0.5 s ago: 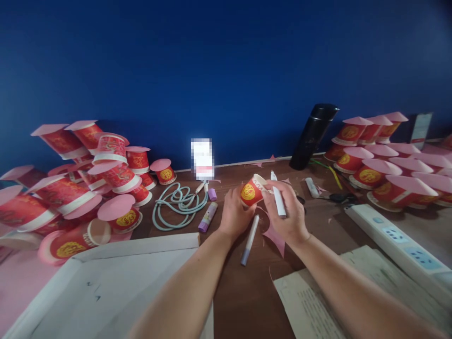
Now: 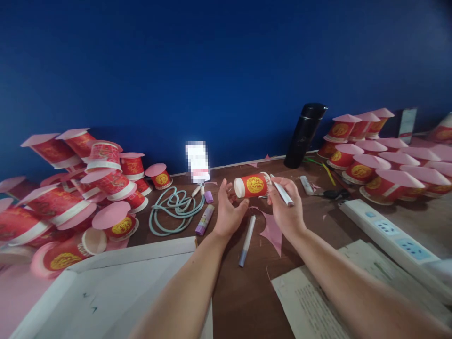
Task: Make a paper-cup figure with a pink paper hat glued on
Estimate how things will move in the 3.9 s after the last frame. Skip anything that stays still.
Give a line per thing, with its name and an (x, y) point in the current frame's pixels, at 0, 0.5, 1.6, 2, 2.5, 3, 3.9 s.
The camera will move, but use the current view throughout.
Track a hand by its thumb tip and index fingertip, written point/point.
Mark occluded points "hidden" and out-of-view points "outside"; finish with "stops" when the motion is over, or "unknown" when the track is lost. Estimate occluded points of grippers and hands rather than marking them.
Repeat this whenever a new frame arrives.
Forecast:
red paper cup with open top: (252, 186) (251, 186) (253, 187) (254, 185) (267, 179) (244, 204) (232, 202)
white marker: (282, 191) (283, 191) (281, 192) (284, 191) (298, 185) (272, 200) (267, 198)
left hand: (248, 199)/(226, 178) (248, 196)/(241, 183) (247, 195)/(236, 185) (250, 197)/(236, 183) (236, 189)/(231, 184) (218, 185)/(220, 185) (210, 187)/(216, 185)
right hand: (270, 185)/(272, 182) (271, 186)/(274, 180) (270, 186)/(272, 181) (271, 184)/(275, 180) (287, 176)/(292, 172) (259, 195)/(258, 192) (258, 198)/(255, 188)

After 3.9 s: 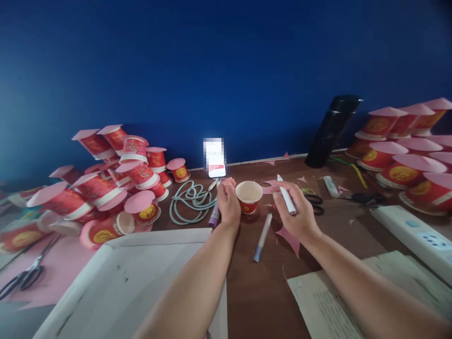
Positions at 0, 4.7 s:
white marker: (286, 196) (274, 207)
left hand: (227, 182)/(232, 180) (72, 285)/(82, 274)
right hand: (276, 195)/(274, 186) (265, 205)/(260, 198)

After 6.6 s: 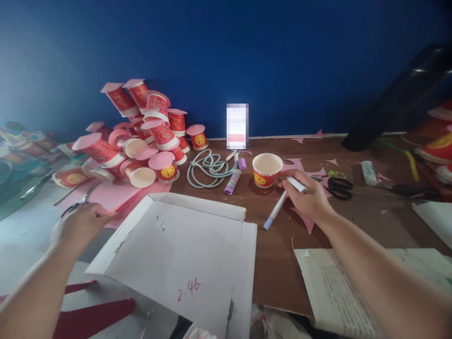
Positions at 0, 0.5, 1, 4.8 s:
white marker: (296, 185) (295, 184) (295, 184) (319, 167)
pink paper sheet: (106, 200) (102, 201) (100, 203) (284, 257)
left hand: (115, 211)/(104, 221) (101, 208)/(100, 210) (96, 208)/(86, 214) (232, 315)/(236, 275)
right hand: (285, 183)/(279, 177) (283, 181)/(279, 175) (283, 181)/(279, 175) (289, 176)/(309, 156)

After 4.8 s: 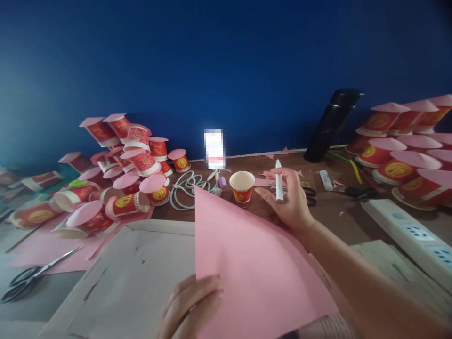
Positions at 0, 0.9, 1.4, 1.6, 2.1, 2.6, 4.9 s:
red paper cup with open top: (242, 186) (296, 162) (308, 156) (306, 157) (308, 158) (309, 159) (294, 168)
white marker: (279, 182) (314, 171) (329, 170) (328, 170) (332, 170) (336, 170) (319, 174)
pink paper sheet: (254, 268) (254, 209) (266, 223) (259, 243) (269, 242) (278, 240) (259, 240)
left hand: outside/(214, 296) (211, 226)/(223, 208) (224, 247)/(239, 232) (227, 278)/(237, 268) unknown
right hand: (258, 192)/(271, 173) (301, 169)/(308, 162) (315, 164)/(324, 160) (314, 165)/(323, 160) unknown

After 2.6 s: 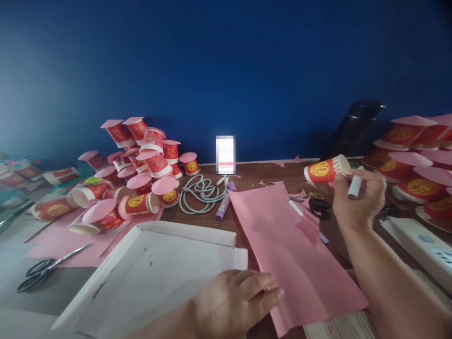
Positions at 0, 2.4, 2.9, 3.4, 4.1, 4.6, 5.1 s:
red paper cup with open top: (326, 170) (308, 178) (312, 177) (316, 177) (296, 233) (312, 182) (319, 174)
white marker: (355, 184) (335, 186) (340, 186) (345, 185) (325, 209) (356, 189) (363, 188)
pink paper sheet: (293, 254) (269, 251) (241, 238) (254, 217) (251, 216) (252, 217) (260, 224)
left hand: (260, 301)/(278, 286) (215, 201)/(214, 196) (185, 207)/(188, 200) (204, 209)/(201, 204) (260, 230)/(262, 219) (259, 229)/(262, 218) (289, 245)/(272, 225)
right hand: (336, 177)/(352, 169) (321, 181)/(329, 175) unknown

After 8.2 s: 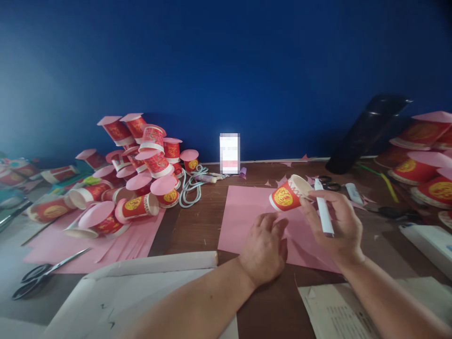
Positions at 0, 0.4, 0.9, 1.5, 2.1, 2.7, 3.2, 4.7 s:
red paper cup with open top: (289, 194) (288, 195) (289, 194) (267, 200) (239, 214) (237, 227) (238, 229) (241, 227)
white marker: (323, 208) (323, 208) (322, 208) (310, 221) (299, 214) (294, 216) stops
left hand: (285, 241)/(289, 220) (286, 243)/(291, 224) (286, 237)/(292, 217) (267, 213)/(255, 189) (243, 221)/(234, 201) (238, 233)/(237, 211) (239, 235)/(240, 213) (250, 239)/(240, 220)
right hand: (303, 204)/(310, 194) (302, 204)/(310, 194) (302, 204)/(309, 195) (291, 221)/(295, 205) (287, 213)/(285, 199) (284, 214)/(280, 202) stops

